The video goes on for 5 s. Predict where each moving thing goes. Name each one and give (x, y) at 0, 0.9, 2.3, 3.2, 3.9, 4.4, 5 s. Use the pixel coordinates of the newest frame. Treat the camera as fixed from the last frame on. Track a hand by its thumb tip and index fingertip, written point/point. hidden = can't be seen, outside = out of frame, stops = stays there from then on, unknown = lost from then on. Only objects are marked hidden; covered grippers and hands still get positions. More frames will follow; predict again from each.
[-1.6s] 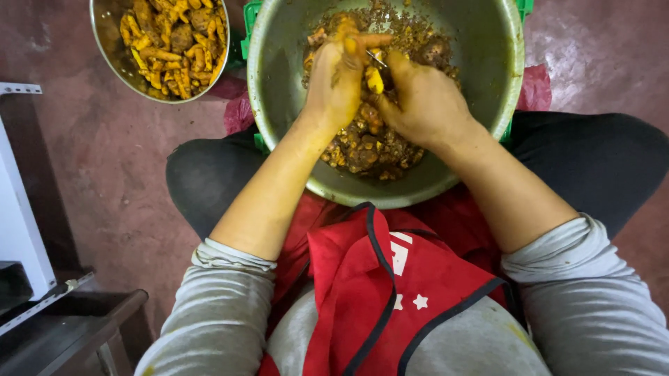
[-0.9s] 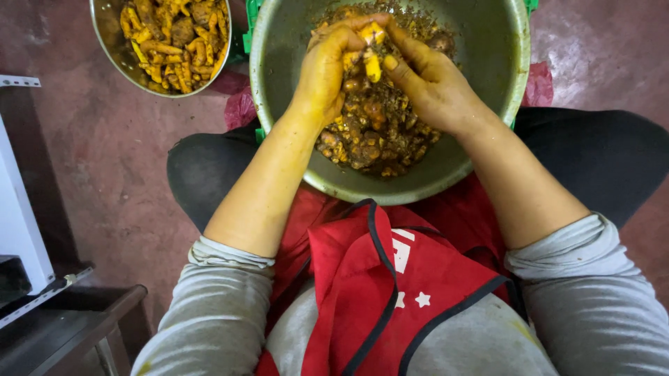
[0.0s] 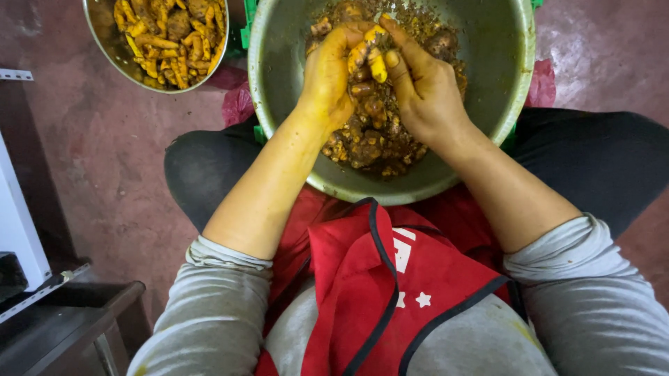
small kitchen knife: (379, 19) (391, 32) (497, 121) (499, 136) (494, 144) (492, 145) (498, 137)
knobby turmeric root: (371, 52) (383, 55) (370, 63) (374, 70) (383, 65) (383, 61) (362, 58)
left hand: (359, 36)/(370, 32) (372, 46)/(381, 41) (347, 4)/(395, 36) (357, 18)/(396, 55) (365, 32)/(389, 63) (363, 38)/(391, 55) (312, 16)/(368, 42)
right hand: (388, 55)/(386, 17) (397, 50)/(390, 25) (356, 103)/(408, 67) (361, 108)/(405, 77) (379, 103)/(401, 90) (390, 97)/(400, 95) (380, 93)/(409, 84)

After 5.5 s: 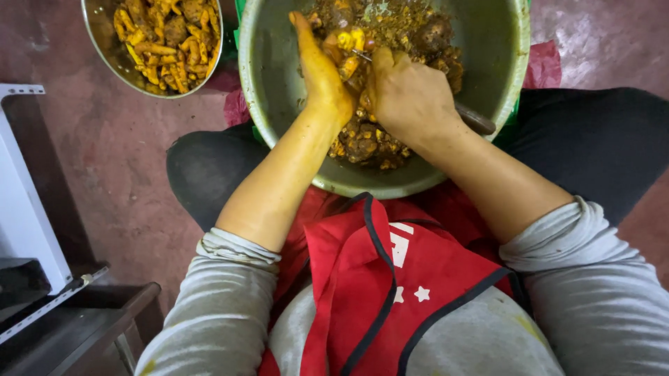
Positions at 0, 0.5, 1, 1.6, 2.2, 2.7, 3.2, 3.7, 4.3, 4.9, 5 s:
small kitchen knife: (473, 119) (472, 130) (355, 83) (356, 80) (359, 72) (361, 68) (363, 64) hidden hidden hidden hidden
knobby turmeric root: (351, 49) (358, 51) (357, 51) (358, 48) (360, 48) (357, 44) (354, 40) (342, 37) (345, 43) (353, 45) (345, 44)
left hand: (293, 16)/(346, 26) (299, 12)/(355, 36) (295, 14)/(356, 29) (300, 11)/(359, 25) (305, 12)/(358, 24) (301, 8)/(354, 18) (348, 8)/(367, 7) (339, 15)/(356, 8) (293, 4)/(355, 21) (303, 8)/(368, 29) (293, 4)/(353, 19)
right hand: (376, 76)/(385, 73) (372, 89)/(379, 81) (360, 95)/(371, 100) (360, 95)/(372, 98) (360, 86)/(373, 92) (357, 92)/(371, 97) (367, 82)/(376, 94) (347, 84)/(391, 63) (361, 88)/(378, 87) (371, 71)/(381, 68) (350, 100)/(365, 101)

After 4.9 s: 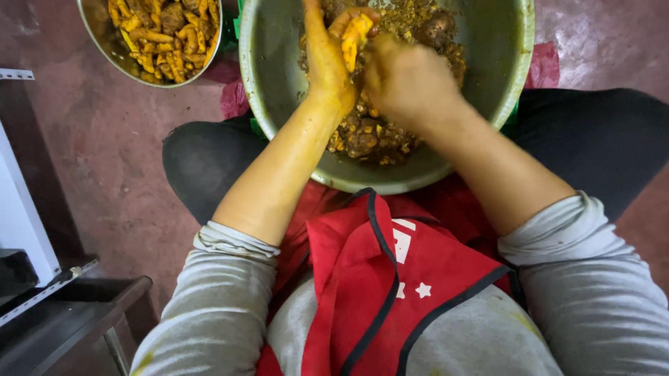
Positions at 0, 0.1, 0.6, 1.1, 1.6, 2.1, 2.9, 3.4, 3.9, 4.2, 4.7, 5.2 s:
knobby turmeric root: (355, 37) (348, 36) (353, 37) (359, 38) (360, 39) (363, 45) (363, 46) (360, 50) (360, 45) (361, 44) (364, 45) (353, 42)
left hand: outside/(371, 21) outside/(356, 10) outside/(374, 11) outside/(382, 13) outside/(380, 11) (364, 23)/(375, 3) outside/(364, 31) outside/(363, 26) (362, 1)/(358, 25) outside/(353, 27) (361, 15)/(371, 8) outside/(363, 14)
right hand: (373, 64)/(383, 61) (351, 93)/(366, 95) (370, 71)/(379, 71) (364, 79)/(375, 71) (371, 68)/(383, 70) (382, 48)/(396, 55) (378, 60)/(392, 60) (341, 82)/(388, 48) (346, 81)/(382, 60) (345, 82)/(384, 53) (353, 91)/(392, 36) (346, 87)/(391, 48)

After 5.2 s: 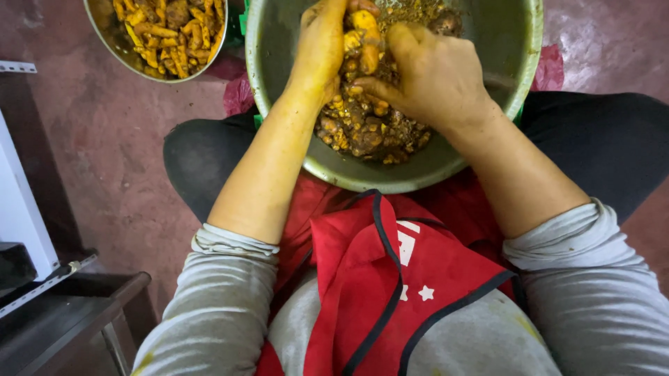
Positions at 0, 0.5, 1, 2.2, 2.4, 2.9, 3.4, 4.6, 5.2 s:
small kitchen knife: hidden (495, 89) (489, 96) (493, 114) (498, 121) (492, 130) (377, 61) (492, 135) (496, 134)
knobby turmeric root: (363, 41) (362, 45) (359, 48) (369, 51) (373, 51) (374, 51) (370, 46) (376, 50) (381, 49)
left hand: outside/(374, 12) outside/(371, 20) outside/(371, 28) outside/(395, 13) outside/(396, 21) outside/(399, 19) outside/(395, 14) (356, 4)/(400, 24) (364, 7)/(401, 22)
right hand: (355, 85)/(401, 47) (351, 89)/(402, 47) (351, 93)/(385, 80) (353, 86)/(389, 33) (360, 84)/(398, 51) (359, 85)/(394, 46) (361, 78)/(391, 62) (386, 86)/(397, 78) (391, 82)/(399, 79)

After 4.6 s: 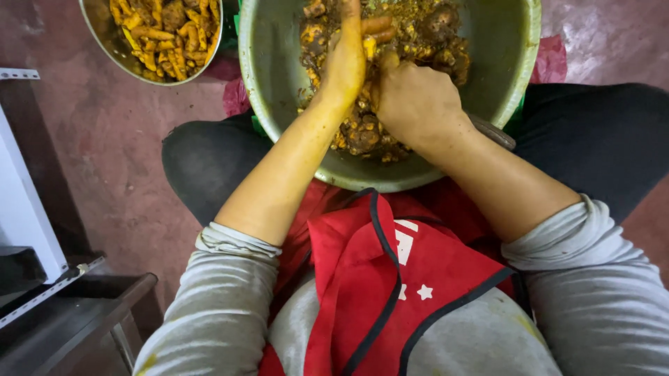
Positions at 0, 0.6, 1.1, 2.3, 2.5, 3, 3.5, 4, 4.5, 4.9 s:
small kitchen knife: (489, 131) (493, 130) (506, 128) (531, 114) (537, 120) hidden hidden hidden hidden hidden
knobby turmeric root: (369, 48) (374, 47) (365, 45) (578, 169) outside (445, 83) (354, 27) (372, 47) (350, 37) (345, 22)
left hand: (346, 2)/(393, 21) (354, 5)/(394, 19) (347, 2)/(384, 15) (494, 108)/(468, 106) (491, 150)/(459, 144) (449, 185)/(412, 173) outside outside outside outside
right hand: (381, 84)/(392, 76) (385, 80)/(394, 77) (373, 83)/(395, 83) (397, 92)/(412, 97) (393, 85)/(421, 96) (373, 54)/(410, 49) (385, 51)/(408, 50) (358, 72)/(364, 18) (390, 16)/(400, 5) (386, 14)/(392, 34)

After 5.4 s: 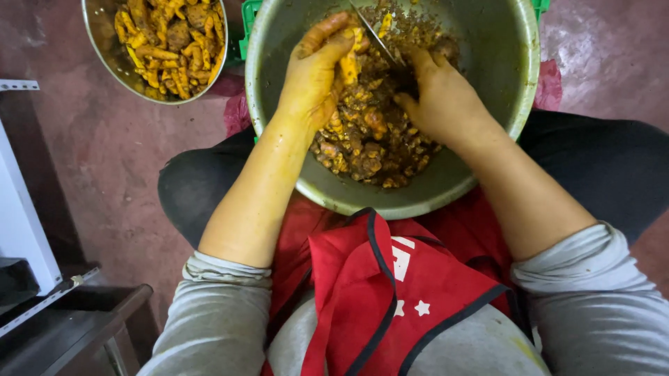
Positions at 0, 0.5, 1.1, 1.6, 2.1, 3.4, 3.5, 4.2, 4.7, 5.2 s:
small kitchen knife: (383, 47) (387, 46) (362, 69) (349, 85) (363, 61) (374, 52) (397, 31) (404, 28) (379, 40) (405, 31)
knobby turmeric root: (352, 56) (338, 57) (339, 65) (342, 58) (344, 58) (367, 43) (363, 47) (359, 48) (355, 52) (364, 54)
left hand: (351, 37)/(345, 19) (333, 32)/(353, 24) (270, 24)/(351, 32) (273, 20)/(348, 30) (278, 12)/(356, 26) (363, 80)/(384, 16) (364, 82)/(374, 20) (354, 73)/(375, 21) (365, 69)/outside (365, 78)/(331, 3)
right hand: (401, 98)/(412, 48) (401, 83)/(409, 74) (382, 98)/(389, 95) (368, 115)/(377, 103) (384, 97)/(395, 91) (387, 81)/(404, 82) (403, 58)/(417, 68) (405, 47)/(410, 60) (386, 73)/(397, 81) (404, 54)/(412, 58)

